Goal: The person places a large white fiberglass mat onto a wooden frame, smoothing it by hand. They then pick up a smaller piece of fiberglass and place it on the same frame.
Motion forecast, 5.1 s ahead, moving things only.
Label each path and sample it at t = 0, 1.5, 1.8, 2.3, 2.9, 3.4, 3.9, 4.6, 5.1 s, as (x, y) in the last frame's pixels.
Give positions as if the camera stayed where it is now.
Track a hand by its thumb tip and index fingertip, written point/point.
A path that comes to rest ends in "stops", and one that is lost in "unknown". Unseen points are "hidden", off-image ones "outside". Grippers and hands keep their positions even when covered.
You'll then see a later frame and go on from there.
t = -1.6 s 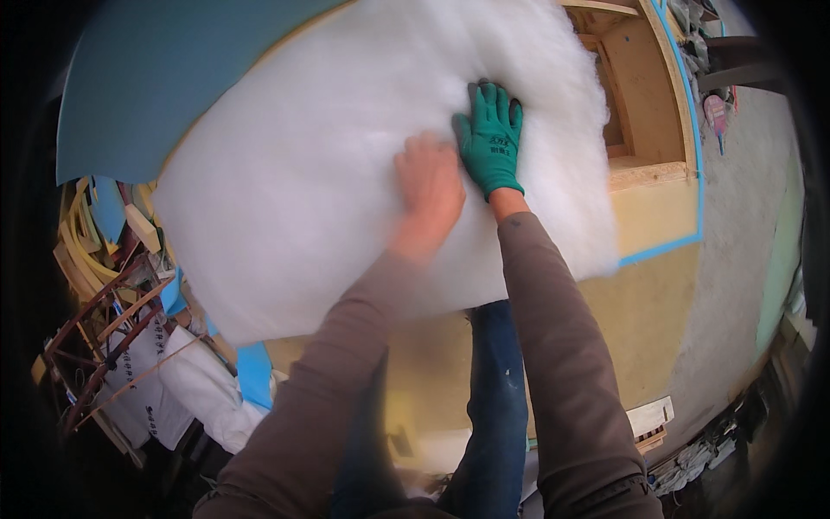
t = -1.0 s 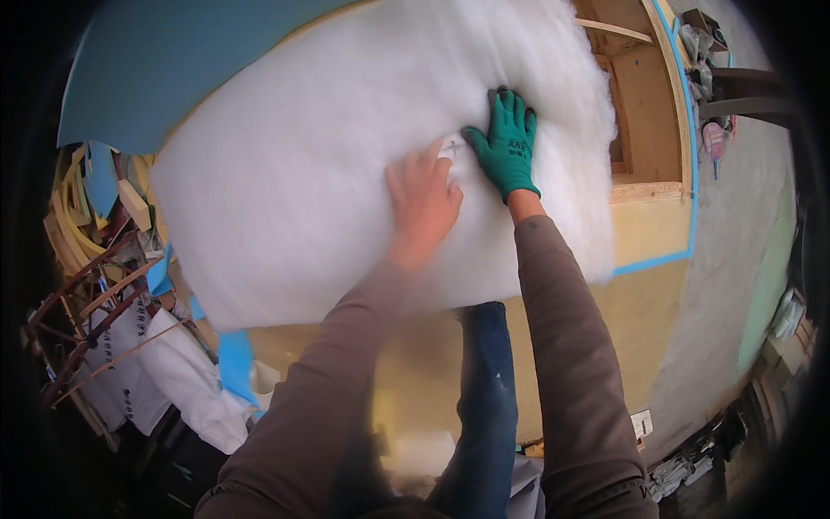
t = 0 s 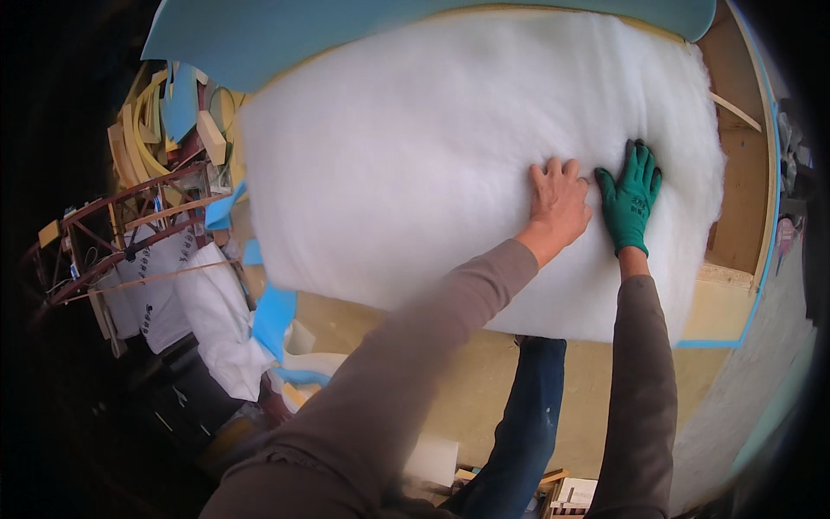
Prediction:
left hand: (577, 204)/(575, 190) (448, 213)/(449, 173) (418, 227)/(420, 195) (428, 193)/(431, 180) (415, 202)/(418, 189) (422, 194)/(430, 179) (412, 195)/(413, 181) (417, 191)/(415, 182) (428, 183)/(436, 178)
right hand: (602, 169)/(633, 141) (477, 137)/(489, 107) (474, 138)/(487, 107) (476, 140)/(488, 110) (477, 140)/(489, 109) (474, 140)/(488, 108) (470, 136)/(486, 106) (455, 162)/(460, 125) (454, 164)/(458, 127)

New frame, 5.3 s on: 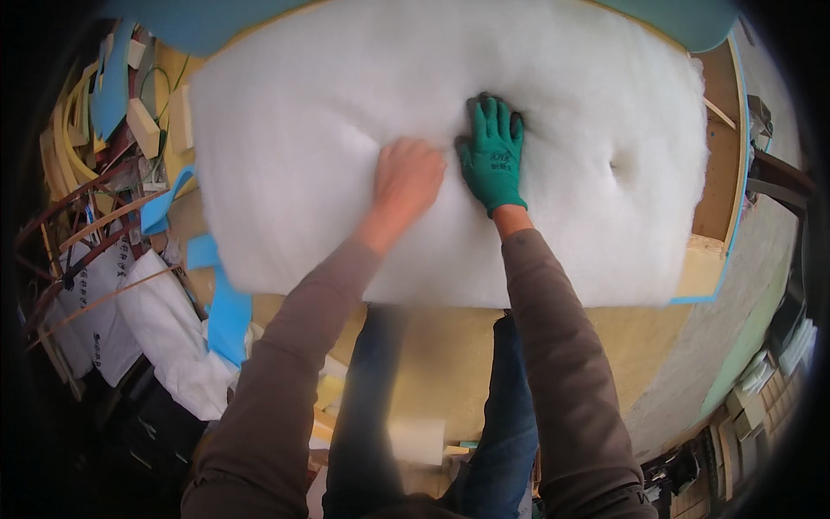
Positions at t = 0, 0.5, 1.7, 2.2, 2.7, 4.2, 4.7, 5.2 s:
left hand: (431, 170)/(436, 160) (451, 164)/(444, 156) (353, 210)/(358, 186) (431, 170)/(434, 163) (441, 150)/(446, 145) (306, 188)/(294, 158) (314, 190)/(307, 165) (299, 167)/(299, 167)
right hand: (463, 139)/(472, 100) (468, 137)/(477, 100) (470, 119)/(500, 91) (469, 144)/(496, 120) (457, 144)/(484, 119) (461, 141)/(491, 119) (337, 137)/(362, 99) (330, 136)/(358, 100)

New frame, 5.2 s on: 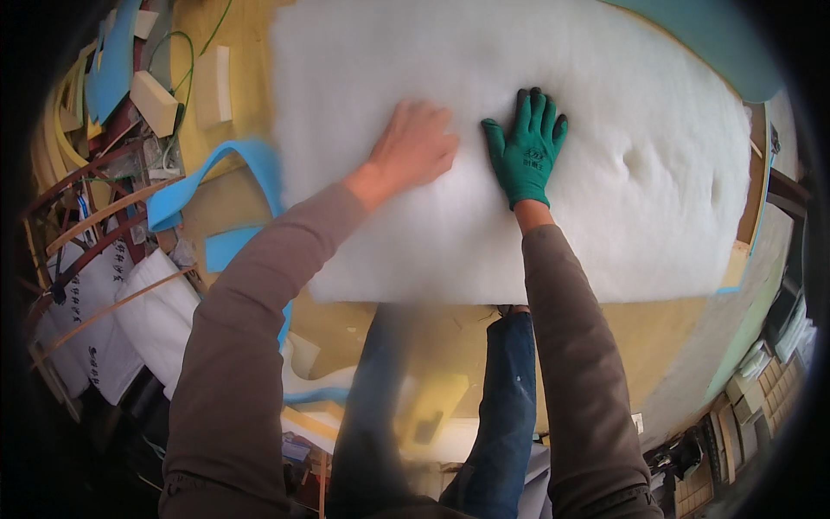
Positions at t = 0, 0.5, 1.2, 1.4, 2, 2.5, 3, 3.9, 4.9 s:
left hand: (445, 150)/(442, 149) (451, 151)/(452, 149) (440, 156)/(446, 154) (435, 156)/(449, 149) (454, 151)/(464, 132) (436, 154)/(445, 148) (446, 158)/(444, 157) (446, 167)/(445, 148) (433, 187)/(433, 160)
right hand: (487, 120)/(526, 90) (487, 120)/(521, 92) (485, 122)/(519, 93) (486, 121)/(521, 91) (480, 130)/(517, 93) (476, 137)/(498, 102) (475, 139)/(496, 104) (481, 137)/(509, 101) (483, 135)/(508, 100)

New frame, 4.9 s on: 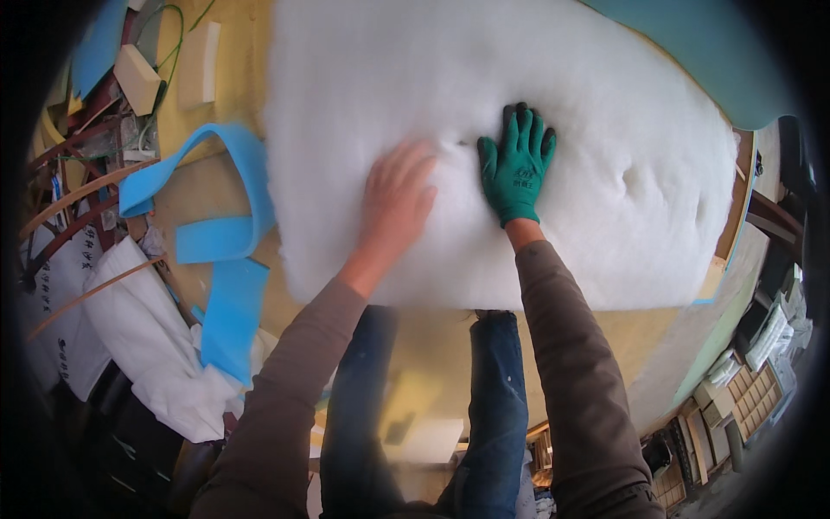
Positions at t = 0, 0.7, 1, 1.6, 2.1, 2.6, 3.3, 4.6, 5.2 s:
wooden sofa frame covered in white batting and blue foam: (584, 166) (584, 166) (584, 166) (584, 166) (584, 166) (584, 166) (584, 166) (616, 165) (650, 205)
left hand: (430, 187)/(432, 159) (423, 163)/(426, 155) (460, 173)/(468, 148) (346, 49)/(329, 23) (339, 72)/(334, 43) (320, 394)/(316, 391) (527, 400)/(518, 394) (685, 347)/(682, 346) (643, 274)/(647, 264)
right hand: (484, 139)/(512, 105) (480, 142)/(505, 111) (485, 143)/(510, 112) (472, 145)/(500, 117) (454, 139)/(481, 103) (617, 290)/(611, 273) (684, 319)/(679, 310) (679, 235)/(670, 234) (720, 260)/(714, 256)

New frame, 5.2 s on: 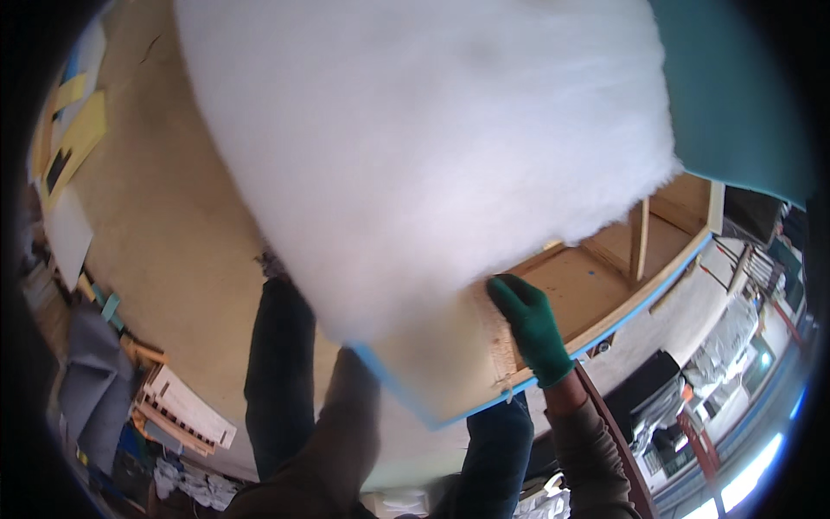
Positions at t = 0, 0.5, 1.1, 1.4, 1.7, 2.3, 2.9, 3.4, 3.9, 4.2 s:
wooden sofa frame covered in white batting and blue foam: (434, 117) (440, 145) (527, 26) outside hidden (734, 39) hidden hidden hidden hidden
left hand: (353, 258)/(372, 258) (350, 243)/(373, 242) (388, 274)/(412, 267) (609, 336)/(585, 302) (734, 327)/(712, 311) unknown
right hand: (493, 291)/(484, 285) (484, 332)/(498, 299) (640, 385)/(655, 358) (761, 354)/(765, 336) unknown

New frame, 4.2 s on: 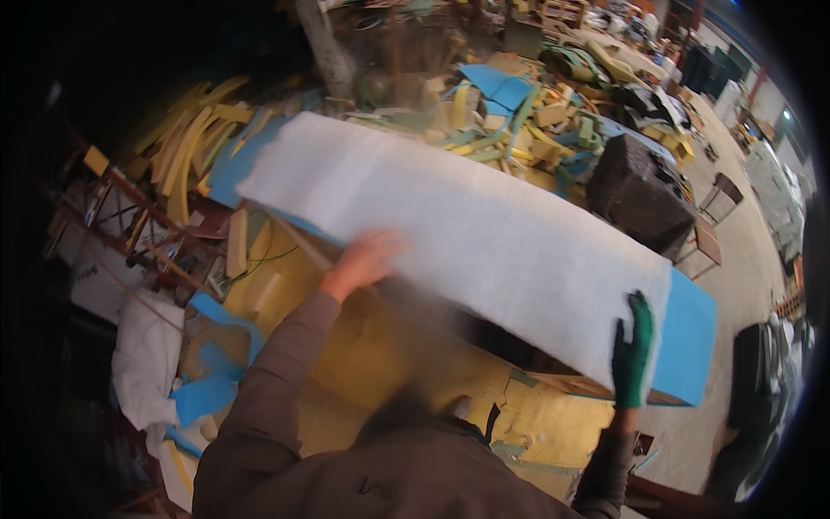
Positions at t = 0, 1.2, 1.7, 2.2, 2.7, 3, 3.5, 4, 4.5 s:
left hand: (400, 268)/(407, 248) (217, 387)/(216, 390) (244, 350)/(246, 351) (234, 314)/(236, 317) (219, 321)/(222, 327) (271, 350)/(279, 353) (245, 367)/(251, 368) (240, 436)/(245, 436) (213, 404)/(217, 405)
right hand: (617, 331)/(626, 307) (299, 148)/(307, 144) (242, 226)/(242, 231) (305, 231)/(306, 232) (254, 220)/(256, 222) (244, 227)/(248, 231) (220, 260)/(223, 265) (224, 284)/(227, 289) (245, 296)/(247, 298)

